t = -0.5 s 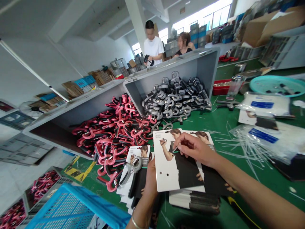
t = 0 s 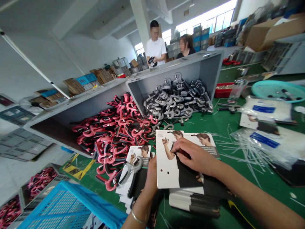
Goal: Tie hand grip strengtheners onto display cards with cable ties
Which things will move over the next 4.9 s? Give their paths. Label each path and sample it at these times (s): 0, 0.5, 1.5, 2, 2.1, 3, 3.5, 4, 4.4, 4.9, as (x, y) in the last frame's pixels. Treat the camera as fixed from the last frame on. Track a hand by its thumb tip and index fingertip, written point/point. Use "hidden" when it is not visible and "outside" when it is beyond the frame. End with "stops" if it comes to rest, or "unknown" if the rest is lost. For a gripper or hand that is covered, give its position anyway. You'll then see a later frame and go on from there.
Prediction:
printed display card: (179, 159) (175, 156) hidden hidden hidden (189, 183) (178, 169) stops
white cable tie: hidden hidden hidden (235, 131) (238, 131) (240, 134) (180, 140) (181, 145) (175, 144) (167, 147)
left hand: (171, 159)/(168, 164) (166, 152)/(167, 147) unknown
right hand: (180, 155)/(173, 154) (175, 155)/(172, 155) (221, 130)/(222, 127) (233, 134)/(235, 139) (235, 136)/(238, 141) (236, 132)/(237, 133) (174, 141)/(176, 141) (174, 146)/(174, 146) (173, 144)/(174, 146) (169, 149)/(170, 151)

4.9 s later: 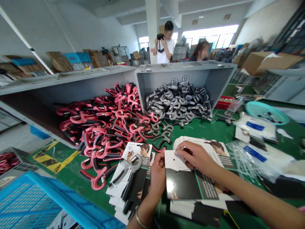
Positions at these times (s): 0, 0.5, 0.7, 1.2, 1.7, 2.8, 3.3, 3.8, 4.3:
printed display card: (192, 175) (191, 175) (192, 176) (194, 177) (194, 179) (193, 174) (198, 177) (209, 190) (209, 190)
grey hand grip strengthener: (164, 136) (164, 136) (164, 136) (164, 136) (164, 136) (164, 136) (165, 122) (201, 170) (200, 180)
white cable tie: hidden hidden hidden hidden hidden (194, 172) (200, 180) (201, 182) (201, 182)
white cable tie: (181, 149) (178, 155) (179, 156) (180, 173) hidden (185, 190) (189, 192) (214, 215) (214, 215)
left hand: (172, 162)/(171, 155) (168, 170)/(173, 166) (174, 164)/(175, 156) (175, 165)/(167, 151) (173, 152)/(174, 150) (180, 185)/(176, 170) (183, 188)/(177, 172) (189, 163)/(184, 144) (186, 159)/(192, 156)
right hand: (178, 151)/(178, 153) (178, 153)/(177, 155) (178, 153)/(178, 155) (178, 163)/(176, 160) (176, 165)/(177, 162) (155, 140)/(153, 137) (160, 122)/(160, 120) (224, 173)/(222, 173) (216, 195)/(210, 187)

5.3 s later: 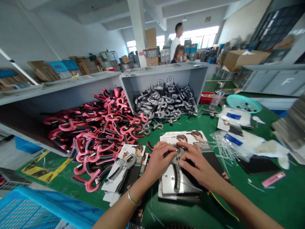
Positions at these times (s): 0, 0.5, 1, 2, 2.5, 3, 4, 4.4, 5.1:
grey hand grip strengthener: (180, 165) (180, 165) (179, 165) (176, 160) (173, 159) (174, 162) (178, 161) (178, 158) (178, 156)
white cable tie: (183, 183) (183, 183) (183, 183) (174, 182) (170, 181) (170, 176) (176, 174) (173, 173) (172, 172)
left hand: (177, 152)/(179, 153) (177, 153)/(179, 153) (176, 152)/(179, 153) (185, 184)/(184, 177) (164, 179)/(165, 172) (163, 176)/(168, 173) (173, 176)/(176, 175) (171, 175)/(171, 178) (164, 175)/(165, 168)
right hand: (180, 161)/(181, 165) (180, 161)/(180, 165) (180, 161)/(180, 164) (181, 155)/(179, 153) (178, 181)/(177, 184) (178, 177)/(176, 179) (180, 174)/(182, 179) (174, 174)/(175, 173) (194, 172)/(193, 176)

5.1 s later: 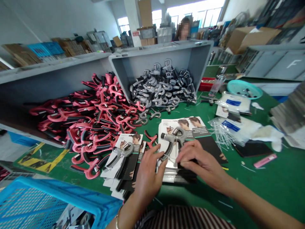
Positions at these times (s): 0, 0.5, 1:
printed display card: (179, 146) (166, 152) (174, 147)
grey hand grip strengthener: (175, 143) (165, 149) (175, 145)
white cable tie: (176, 141) (165, 146) (175, 145)
white cable tie: (169, 158) (152, 161) (164, 159)
yellow and black cutting pliers: (220, 170) (213, 175) (244, 153)
left hand: (161, 162)/(162, 155) (159, 149)/(156, 144) (169, 144)/(163, 132)
right hand: (192, 158)/(190, 162) (218, 181)/(213, 171) (235, 162)/(224, 143)

